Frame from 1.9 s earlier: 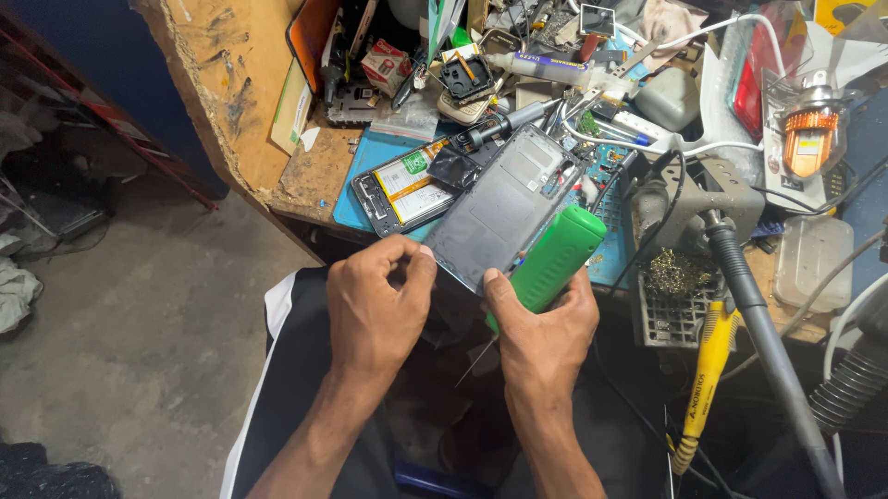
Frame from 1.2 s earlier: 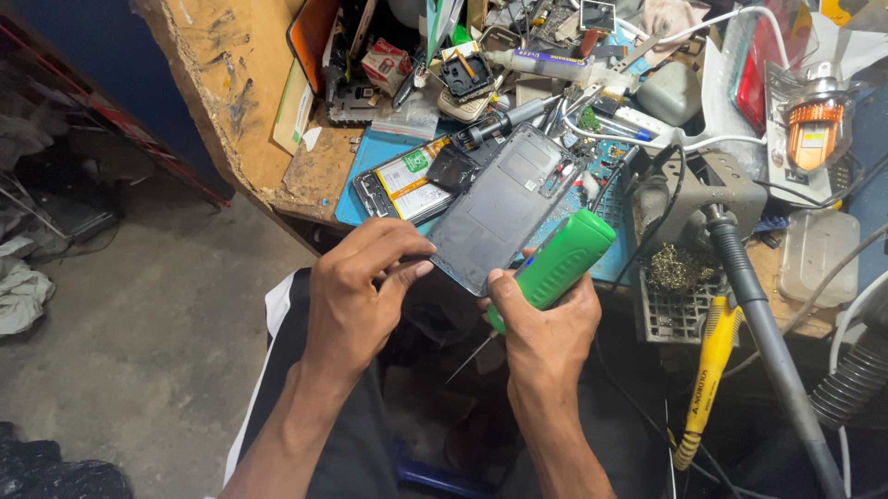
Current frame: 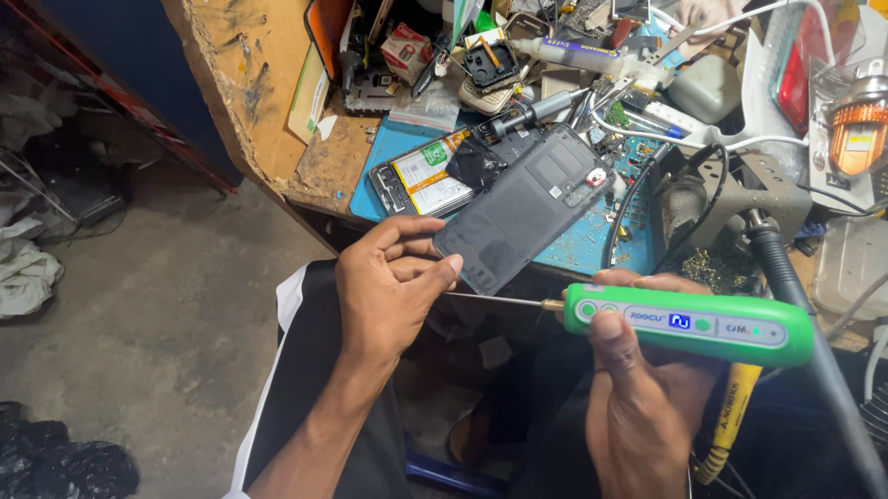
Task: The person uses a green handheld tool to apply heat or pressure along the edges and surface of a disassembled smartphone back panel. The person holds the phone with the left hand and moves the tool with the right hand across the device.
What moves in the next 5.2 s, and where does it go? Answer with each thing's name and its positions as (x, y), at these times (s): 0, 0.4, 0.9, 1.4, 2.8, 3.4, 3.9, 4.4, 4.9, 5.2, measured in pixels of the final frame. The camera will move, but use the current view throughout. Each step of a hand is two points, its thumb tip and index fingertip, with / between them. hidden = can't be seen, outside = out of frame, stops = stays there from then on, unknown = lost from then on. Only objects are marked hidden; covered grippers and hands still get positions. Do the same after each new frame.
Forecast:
green electric glue remover tool: (673, 323) (688, 335) (664, 329) (647, 322) (650, 319) (646, 318) (638, 314) (651, 323) (645, 314) (639, 312)
left hand: (457, 262)/(441, 226) (444, 249)/(442, 223) (453, 265)/(439, 223) (458, 271)/(438, 228) (457, 270)/(430, 234) (452, 268)/(416, 248) stops
right hand: (608, 318)/(649, 281) (619, 328)/(674, 286) (587, 331)/(641, 280) (555, 311)/(651, 282) (557, 306)/(651, 280) (553, 303)/(648, 279) (544, 303)/(638, 279) (558, 309)/(652, 286) (554, 303)/(645, 281) (548, 300)/(638, 278)

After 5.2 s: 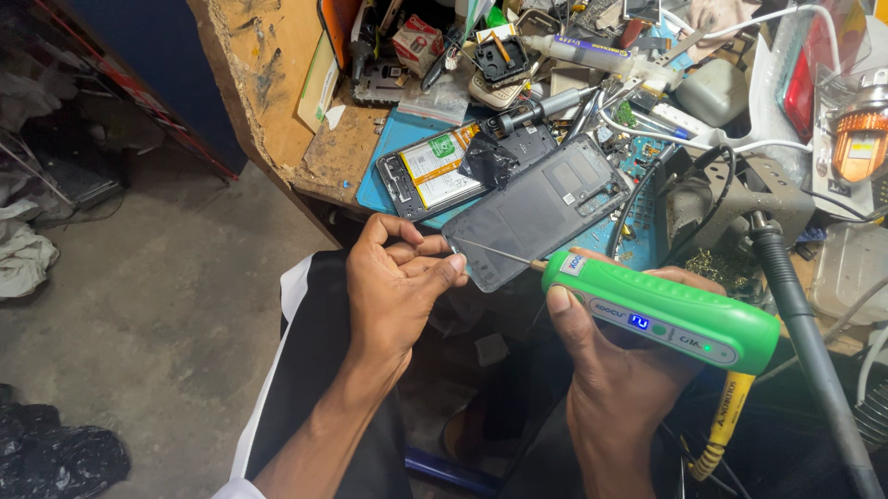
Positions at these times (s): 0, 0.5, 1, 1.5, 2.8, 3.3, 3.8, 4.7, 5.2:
green electric glue remover tool: (647, 306) (642, 309) (640, 304) (636, 305) (634, 326) (633, 327) (620, 322) (609, 327) (606, 330)
left hand: (460, 258)/(421, 237) (460, 259)/(421, 237) (458, 259)/(420, 239) (458, 258)/(420, 239) (460, 260)/(421, 228) (461, 260)/(426, 226) (457, 258)/(437, 221) stops
right hand: (555, 293)/(646, 273) (544, 290)/(646, 271) (543, 288)/(645, 268) (538, 290)/(639, 269) (530, 301)/(631, 286) (526, 297)/(631, 283) (520, 290)/(631, 272) (505, 294)/(617, 279) (502, 299)/(611, 281)

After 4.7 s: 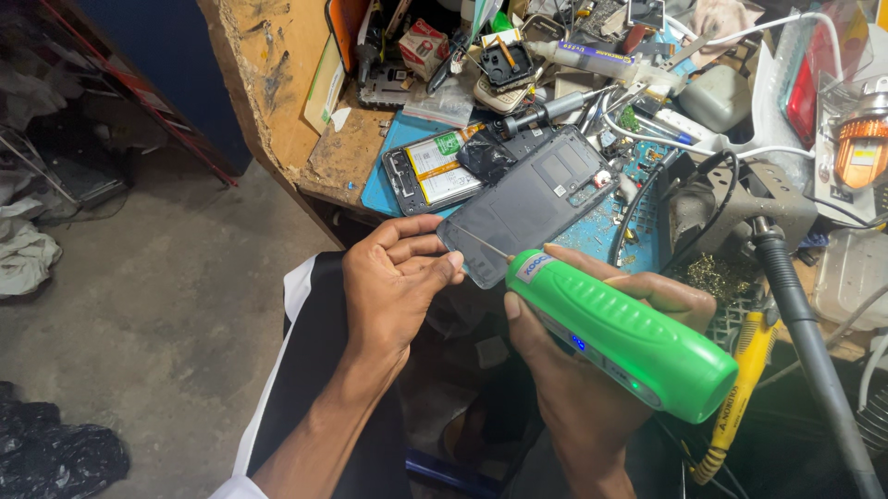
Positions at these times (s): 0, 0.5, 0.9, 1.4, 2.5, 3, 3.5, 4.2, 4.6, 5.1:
green electric glue remover tool: (612, 328) (609, 332) (614, 331) (679, 320) (643, 331) (633, 346) (666, 352) (675, 327) (667, 294) (666, 292)
left hand: (460, 258)/(442, 220) (460, 259)/(442, 221) (460, 259)/(442, 220) (459, 253)/(441, 221) (427, 226)/(441, 239) (414, 226)/(440, 241) (412, 236)/(422, 246) (476, 235)/(465, 208) stops
right hand: (508, 294)/(620, 281) (505, 299)/(614, 282) (511, 296)/(620, 289) (575, 292)/(688, 282) (545, 310)/(643, 292) (531, 319)/(636, 313) (562, 302)/(689, 306) (574, 285)/(697, 276) (571, 256)/(676, 243) (567, 255)/(675, 243)

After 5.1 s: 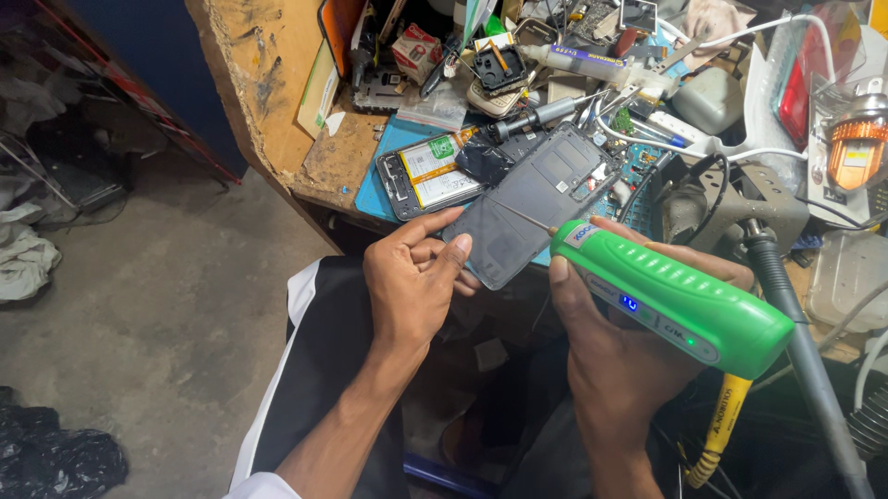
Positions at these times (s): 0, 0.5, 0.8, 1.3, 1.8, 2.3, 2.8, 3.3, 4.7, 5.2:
green electric glue remover tool: (658, 294) (657, 293) (656, 294) (648, 297) (648, 295) (642, 299) (634, 309) (647, 308) (635, 306) (633, 303)
right hand: (561, 258)/(666, 246) (558, 255)/(659, 251) (557, 259)/(660, 247) (544, 261)/(623, 244) (548, 264)/(636, 243) (541, 261)/(609, 240) (530, 279)/(622, 253) (541, 270)/(636, 255) (537, 279)/(626, 258) (534, 279)/(618, 257)

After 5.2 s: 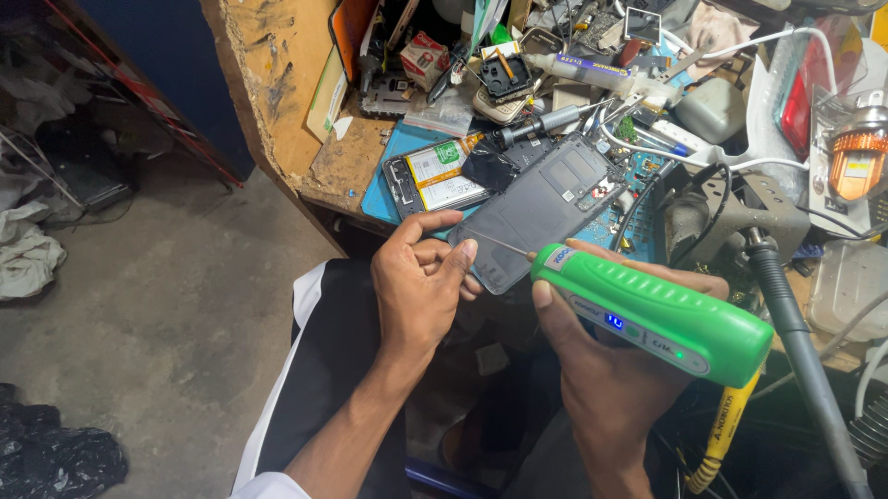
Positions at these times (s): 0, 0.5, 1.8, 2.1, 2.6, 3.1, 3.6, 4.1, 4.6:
green electric glue remover tool: (640, 310) (636, 314) (623, 325) (617, 328) (618, 325) (623, 323) (624, 325) (637, 320) (647, 308)
right hand: (541, 285)/(625, 265) (536, 285)/(618, 259) (520, 292)/(605, 264) (513, 296)/(603, 265) (518, 293)/(589, 264) (523, 291)/(605, 262) (526, 284)/(592, 256) (538, 280)/(623, 259) (545, 274)/(611, 254)

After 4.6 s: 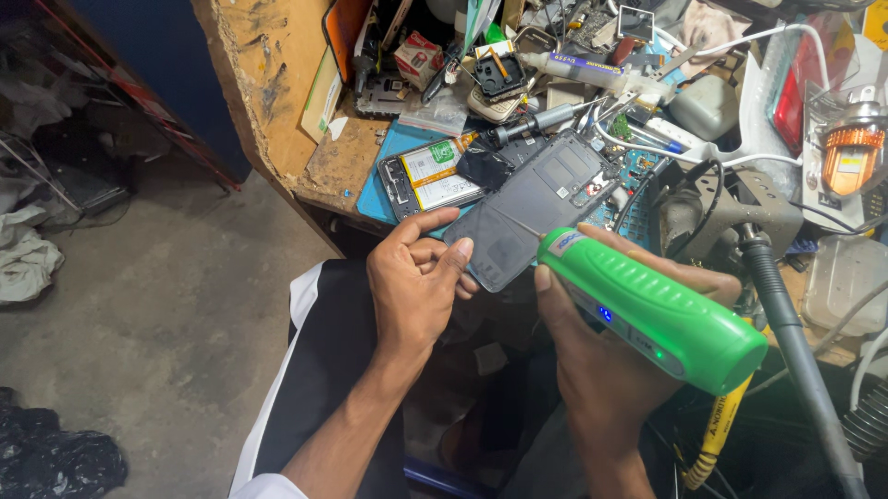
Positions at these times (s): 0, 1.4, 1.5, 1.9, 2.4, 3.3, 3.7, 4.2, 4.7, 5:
green electric glue remover tool: (641, 304) (625, 313) (633, 309) (634, 323) (640, 334) (497, 365) (519, 370) (528, 387) (530, 411) (533, 415)
left hand: (472, 243)/(460, 214) (470, 242)/(460, 217) (473, 242)/(460, 216) (471, 244)/(460, 219) (464, 244)/(442, 232) (488, 266)/(477, 290) (463, 247)/(443, 223) (486, 266)/(459, 229) (489, 270)/(467, 231) (471, 252)/(473, 237)
right hand: (541, 270)/(604, 250) (527, 283)/(597, 252) (531, 279)/(601, 257) (533, 294)/(633, 264) (604, 331)/(627, 281) (486, 344)/(492, 299) (536, 324)/(517, 300) (543, 331)/(527, 309) (526, 351)/(518, 342) (525, 351)/(525, 347)

